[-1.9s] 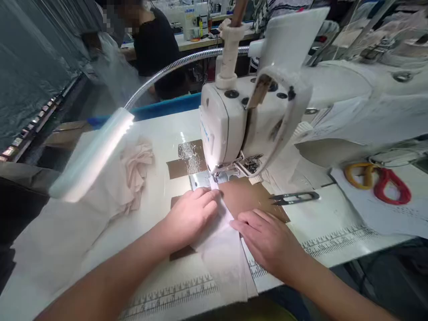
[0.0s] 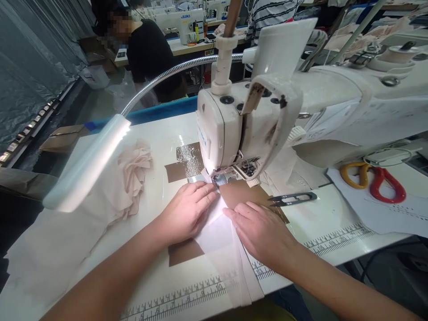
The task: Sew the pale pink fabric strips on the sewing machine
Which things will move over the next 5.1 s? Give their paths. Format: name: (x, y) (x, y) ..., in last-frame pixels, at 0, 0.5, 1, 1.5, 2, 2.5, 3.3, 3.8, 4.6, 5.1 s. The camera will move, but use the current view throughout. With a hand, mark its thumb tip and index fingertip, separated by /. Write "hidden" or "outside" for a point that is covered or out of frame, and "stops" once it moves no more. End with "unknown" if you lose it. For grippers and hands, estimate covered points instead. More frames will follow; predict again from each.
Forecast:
pale pink fabric strip: (221, 243) (222, 242) (222, 240) (221, 240) (220, 240) (213, 233) (205, 222) (165, 249) (154, 307) (176, 280)
left hand: (209, 208)/(221, 195) (211, 212)/(218, 207) (211, 211)/(218, 199) (207, 210)/(222, 200) (206, 208)/(219, 199) (198, 198)/(210, 188) (191, 211)/(195, 213) (125, 298)/(148, 270) outside/(65, 312) (163, 279)/(182, 268)
right hand: (240, 218)/(226, 213) (241, 219)/(225, 211) (236, 215)/(224, 212) (233, 212)/(220, 205) (232, 211)/(221, 206) (221, 205)/(215, 196) (226, 205)/(217, 195) (230, 218)/(219, 207) (244, 252)/(242, 253) (216, 247)/(209, 244)

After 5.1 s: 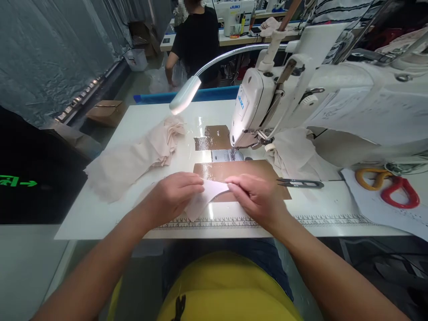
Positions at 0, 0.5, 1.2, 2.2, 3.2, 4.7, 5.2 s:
pale pink fabric strip: (201, 198) (207, 198) (206, 194) (203, 190) (185, 196) (118, 160) hidden
pale pink fabric strip: hidden hidden hidden hidden hidden (297, 152) (333, 151)
left hand: (194, 193)/(206, 192) (212, 219)/(216, 187) (212, 206)/(205, 180) (210, 218)/(198, 176) (162, 207)/(155, 185) unknown
right hand: (233, 184)/(226, 187) (246, 182)/(243, 185) (210, 191)/(213, 175) (210, 190)/(231, 164) (225, 172)/(224, 167) (298, 156)/(298, 161) (366, 137)/(342, 143)

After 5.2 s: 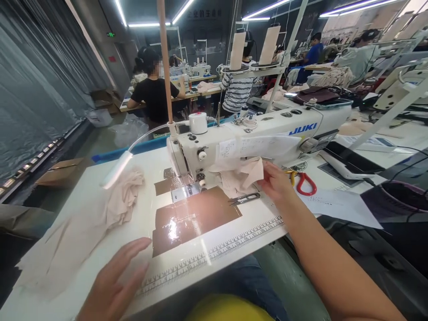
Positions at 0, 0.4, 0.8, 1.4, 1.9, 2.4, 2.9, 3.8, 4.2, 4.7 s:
pale pink fabric strip: (246, 174) (201, 268) (167, 236) (174, 218) (185, 215) (184, 198) (184, 195) (174, 187) stops
left hand: (145, 264)/(148, 245) (166, 265)/(206, 240) (172, 231)/(158, 207) (156, 198)/(155, 192) (184, 213)/(187, 202) (184, 198)/(185, 189) (183, 193)/(184, 189) (185, 214)/(191, 201) (192, 224)/(196, 206) (189, 220)/(193, 203)

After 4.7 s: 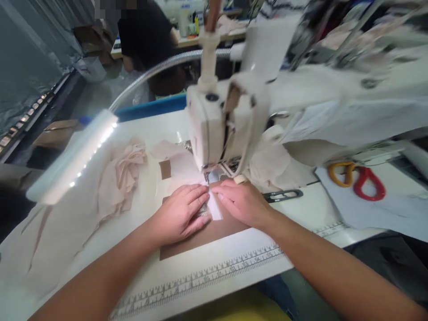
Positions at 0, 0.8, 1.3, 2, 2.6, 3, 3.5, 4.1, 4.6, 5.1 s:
pale pink fabric strip: (187, 171) (198, 180) (189, 178) (187, 174) stops
left hand: (207, 219)/(212, 196) (197, 210)/(205, 199) (166, 193)/(176, 188) (208, 225)/(214, 200) (208, 222)/(212, 195) (209, 222)/(213, 194) (211, 218)/(212, 194) stops
right hand: (220, 194)/(211, 192) (218, 198)/(213, 195) (224, 192)/(213, 193) (223, 193)/(214, 192) (225, 194)/(214, 193) (224, 194)/(213, 195) (223, 195)/(214, 197) (223, 195)/(215, 197) stops

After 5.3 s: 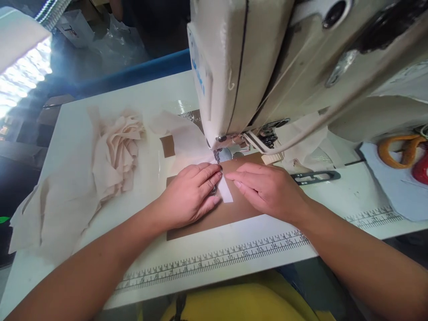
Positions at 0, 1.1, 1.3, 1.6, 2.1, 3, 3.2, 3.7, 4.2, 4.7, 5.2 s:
pale pink fabric strip: (192, 148) (192, 148) (191, 147) (192, 148) (190, 146) (191, 145) (191, 145) (190, 143) (189, 142) (189, 141) (188, 137)
left hand: (220, 199)/(223, 175) (217, 200)/(223, 175) (217, 200)/(223, 175) (217, 200)/(222, 175) (208, 188)/(218, 173) (217, 195)/(220, 175) (217, 194)/(221, 175) (216, 193)/(220, 173) (216, 191)/(221, 173) (215, 190)/(220, 177) (215, 186)/(218, 169)
right hand: (242, 178)/(229, 181) (242, 198)/(228, 199) (244, 202)/(229, 205) (243, 203)/(231, 207) (241, 204)/(230, 208) (241, 206)/(231, 210) (242, 206)/(232, 210) (240, 205)/(231, 209) (241, 199)/(229, 201) (241, 198)/(230, 202) (239, 194)/(229, 198)

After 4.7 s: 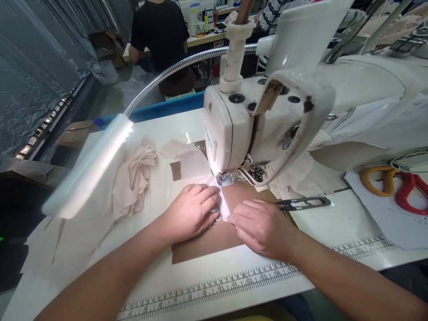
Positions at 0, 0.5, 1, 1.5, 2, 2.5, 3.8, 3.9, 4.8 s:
pale pink fabric strip: (196, 169) (195, 165) (194, 165) (193, 164) (189, 160) (188, 160) (177, 158) (168, 167) (189, 257)
left hand: (218, 213)/(222, 200) (218, 209)/(221, 193) (219, 212)/(222, 198) (217, 208)/(221, 192) (213, 200)/(218, 184) (215, 206)/(221, 192) (191, 186)/(192, 177) (187, 196)/(186, 189) (192, 257)/(196, 232)
right hand: (242, 221)/(232, 225) (240, 217)/(231, 221) (239, 214)/(230, 218) (238, 210)/(226, 209) (236, 201)/(222, 198) (234, 198)/(220, 194) (240, 197)/(222, 193) (239, 198)/(222, 193) (224, 233)/(225, 236)

